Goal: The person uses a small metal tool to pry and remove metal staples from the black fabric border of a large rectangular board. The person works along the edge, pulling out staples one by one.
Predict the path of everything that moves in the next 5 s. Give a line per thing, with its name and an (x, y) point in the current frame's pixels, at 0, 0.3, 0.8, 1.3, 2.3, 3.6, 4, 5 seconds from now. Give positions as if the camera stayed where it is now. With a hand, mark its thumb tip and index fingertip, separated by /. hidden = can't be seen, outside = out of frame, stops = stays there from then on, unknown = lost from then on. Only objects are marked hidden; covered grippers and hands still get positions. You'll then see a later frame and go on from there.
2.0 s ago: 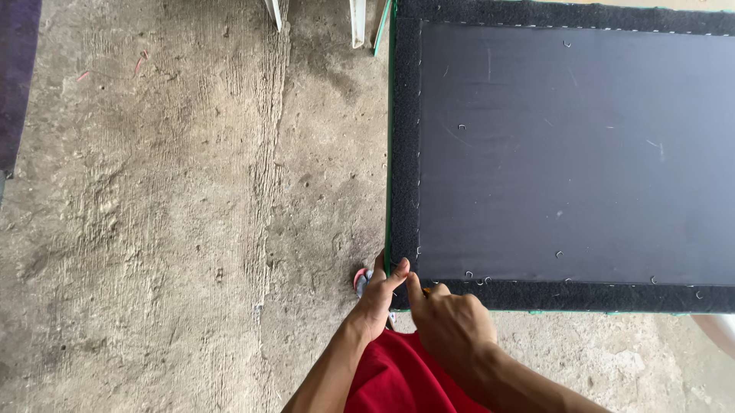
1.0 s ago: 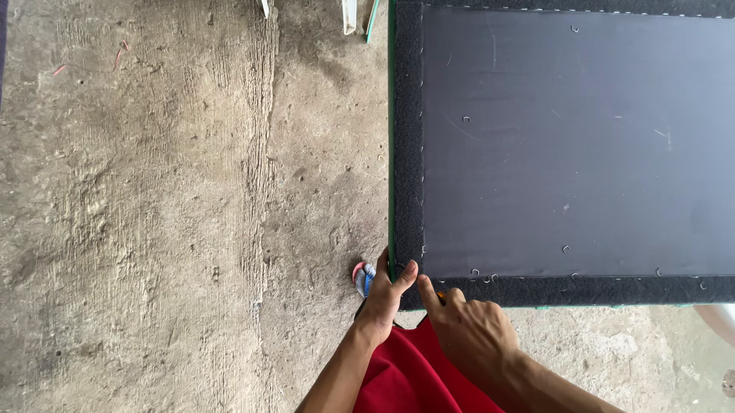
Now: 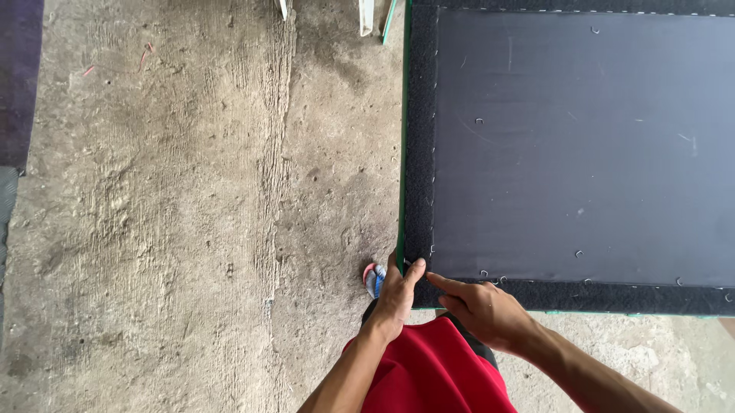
metal staple remover with black handle: (441, 287) (440, 290) (445, 286) (445, 290) (444, 287) (461, 285) (461, 292) (467, 260)
left hand: (421, 261)/(408, 245) (420, 258)/(405, 244) (428, 266)/(412, 246) (428, 264)/(407, 246) (424, 262)/(404, 243) (432, 266)/(408, 218) (433, 258)/(407, 215) (444, 236)/(409, 201)
right hand: (444, 296)/(431, 272) (440, 307)/(434, 272) (448, 300)/(450, 282) (443, 300)/(449, 293) (441, 300)/(451, 279) (466, 303)/(463, 273) (465, 290)/(453, 271) (472, 275)/(465, 250)

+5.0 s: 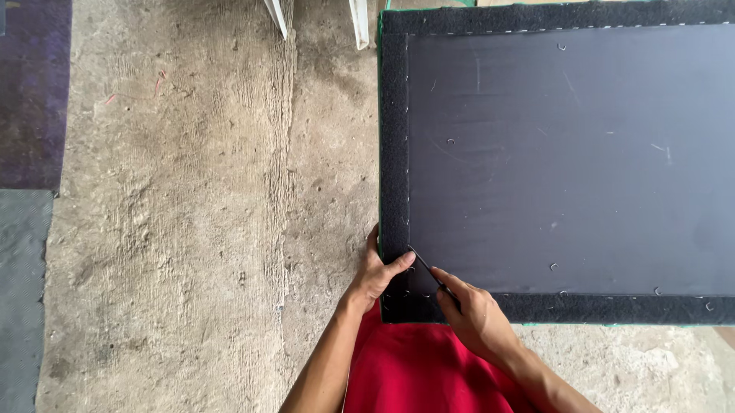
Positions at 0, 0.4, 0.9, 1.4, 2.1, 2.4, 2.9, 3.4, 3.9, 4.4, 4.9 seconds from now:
metal staple remover with black handle: (438, 279) (428, 264) (434, 261) (434, 267) (427, 269) (423, 272) (416, 274) (417, 279) (409, 270) (418, 283) (415, 284)
left hand: (415, 256)/(386, 221) (415, 243)/(394, 215) (417, 241)/(392, 218) (419, 243)/(395, 218) (367, 229)/(398, 231) (368, 230)/(398, 232) (405, 250)/(396, 226) (404, 250)/(395, 229) (401, 249)/(382, 238) (403, 249)/(396, 229) (406, 248)/(394, 225)
right hand: (442, 295)/(437, 269) (434, 284)/(431, 256) (438, 279)/(433, 246) (439, 279)/(432, 253) (439, 261)/(430, 276) (430, 269)/(414, 281) (419, 285)/(413, 257) (419, 294)/(412, 257) (412, 282)/(406, 262) (421, 291)/(418, 270) (418, 298)/(417, 270)

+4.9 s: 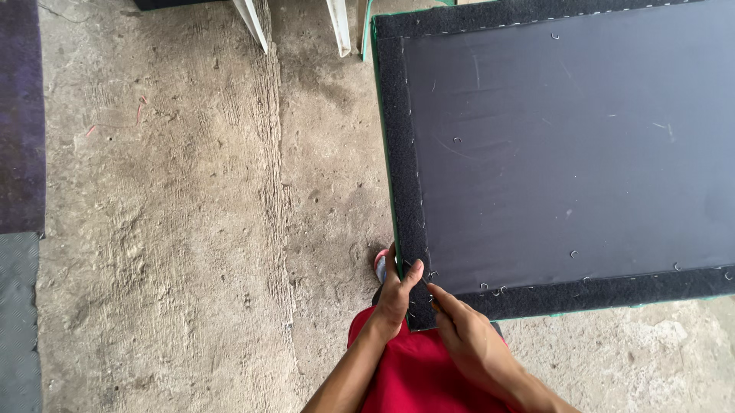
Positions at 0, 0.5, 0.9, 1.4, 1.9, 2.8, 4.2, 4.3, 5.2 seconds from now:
metal staple remover with black handle: (434, 298) (433, 296) (435, 289) (438, 294) (436, 287) (445, 276) (453, 284) (455, 276) (438, 261)
left hand: (421, 261)/(404, 237) (418, 268)/(413, 247) (414, 266)/(406, 243) (417, 267)/(400, 239) (378, 253)/(396, 247) (417, 267)/(399, 241) (410, 264)/(399, 242) (411, 261)/(398, 237) (419, 245)/(397, 223)
right hand: (440, 314)/(435, 284) (438, 313)/(430, 284) (441, 299)/(430, 284) (437, 298)/(448, 290) (438, 294)/(453, 282) (449, 286)/(451, 270) (459, 288)/(467, 284) (458, 280)/(458, 265) (443, 271)/(429, 250)

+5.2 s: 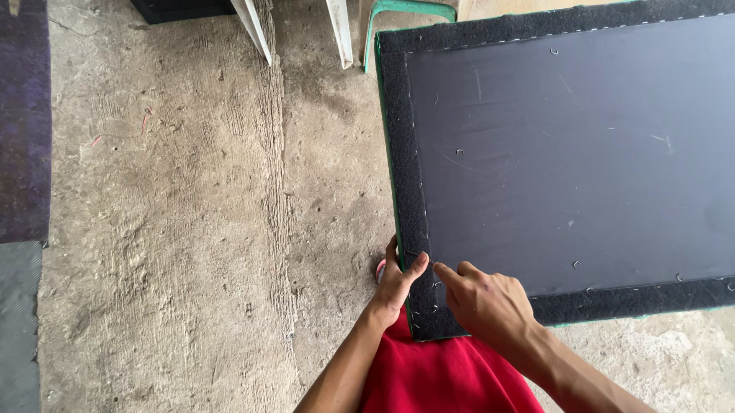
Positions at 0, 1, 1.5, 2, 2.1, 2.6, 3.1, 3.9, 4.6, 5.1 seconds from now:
metal staple remover with black handle: (444, 273) (429, 280) (438, 277) (441, 273) (440, 274) (441, 280) (437, 278) (435, 272) (460, 262) (448, 264)
left hand: (425, 256)/(402, 234) (424, 257)/(408, 239) (424, 258)/(399, 236) (423, 255)/(406, 237) (423, 256)/(407, 239) (425, 261)/(401, 239) (420, 261)/(395, 239) (370, 249)/(399, 235) (423, 252)/(397, 228) (428, 248)/(390, 218)
right hand: (449, 283)/(436, 262) (433, 297)/(430, 273) (449, 291)/(436, 268) (440, 280)/(434, 268) (441, 285)/(434, 269) (448, 296)/(433, 270) (438, 289)/(432, 272) (429, 273)/(437, 277) (470, 280)/(465, 255) (456, 281)/(451, 257)

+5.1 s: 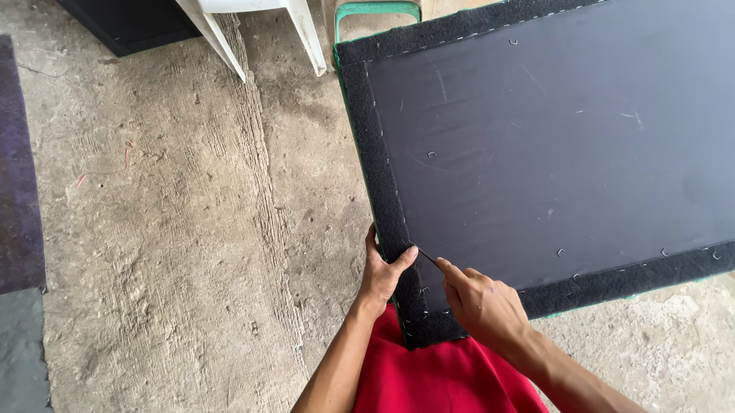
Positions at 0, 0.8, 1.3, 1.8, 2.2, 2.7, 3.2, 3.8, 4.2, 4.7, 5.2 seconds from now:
metal staple remover with black handle: (439, 265) (440, 270) (435, 261) (438, 275) (430, 267) (437, 231) (428, 241) (430, 243) (431, 242) (426, 236) (434, 247)
left hand: (417, 250)/(380, 221) (419, 249)/(384, 226) (415, 249)/(388, 229) (392, 241)/(378, 227) (370, 236)/(371, 234) (405, 231)/(371, 208) (408, 229)/(370, 206) (412, 228)/(370, 206) (414, 230)/(383, 208) (396, 226)/(369, 208) (355, 228)/(370, 219)
right hand: (447, 282)/(441, 257) (451, 288)/(438, 252) (440, 276)/(429, 251) (439, 274)/(426, 265) (437, 256)/(428, 270) (445, 250)/(437, 221) (440, 261)/(431, 235) (438, 266)/(429, 235) (444, 264)/(430, 234) (430, 251)/(420, 228) (435, 258)/(437, 245)

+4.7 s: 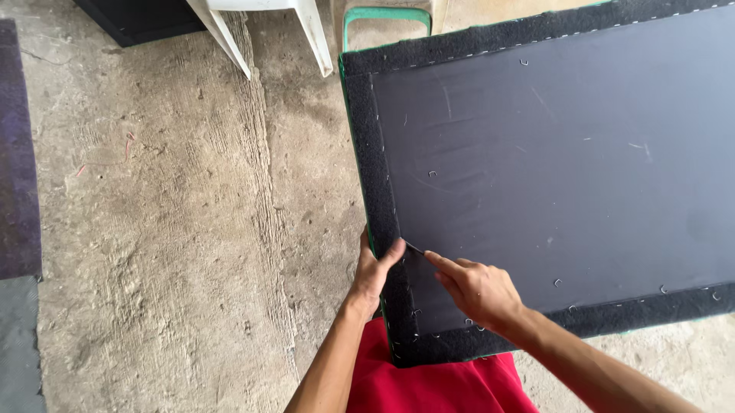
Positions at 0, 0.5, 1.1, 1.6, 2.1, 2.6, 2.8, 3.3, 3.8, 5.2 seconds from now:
metal staple remover with black handle: (430, 257) (437, 268) (424, 291) (414, 298) (418, 303) (413, 303) (403, 299) (408, 291) (403, 285) (432, 304)
left hand: (400, 244)/(373, 223) (359, 244)/(373, 234) (370, 261)/(378, 255) (393, 278)/(376, 250) (396, 277)/(377, 251) (393, 277)/(379, 252) (394, 276)/(383, 254) (395, 274)/(379, 253) (394, 270)/(385, 253) (353, 268)/(375, 252)
right hand: (434, 273)/(424, 248) (438, 279)/(441, 265) (424, 300)/(418, 277) (414, 313)/(401, 282) (423, 320)/(409, 284) (421, 321)/(408, 286) (410, 316)/(409, 296) (414, 302)/(401, 281) (408, 304)/(399, 280) (416, 291)/(403, 285)

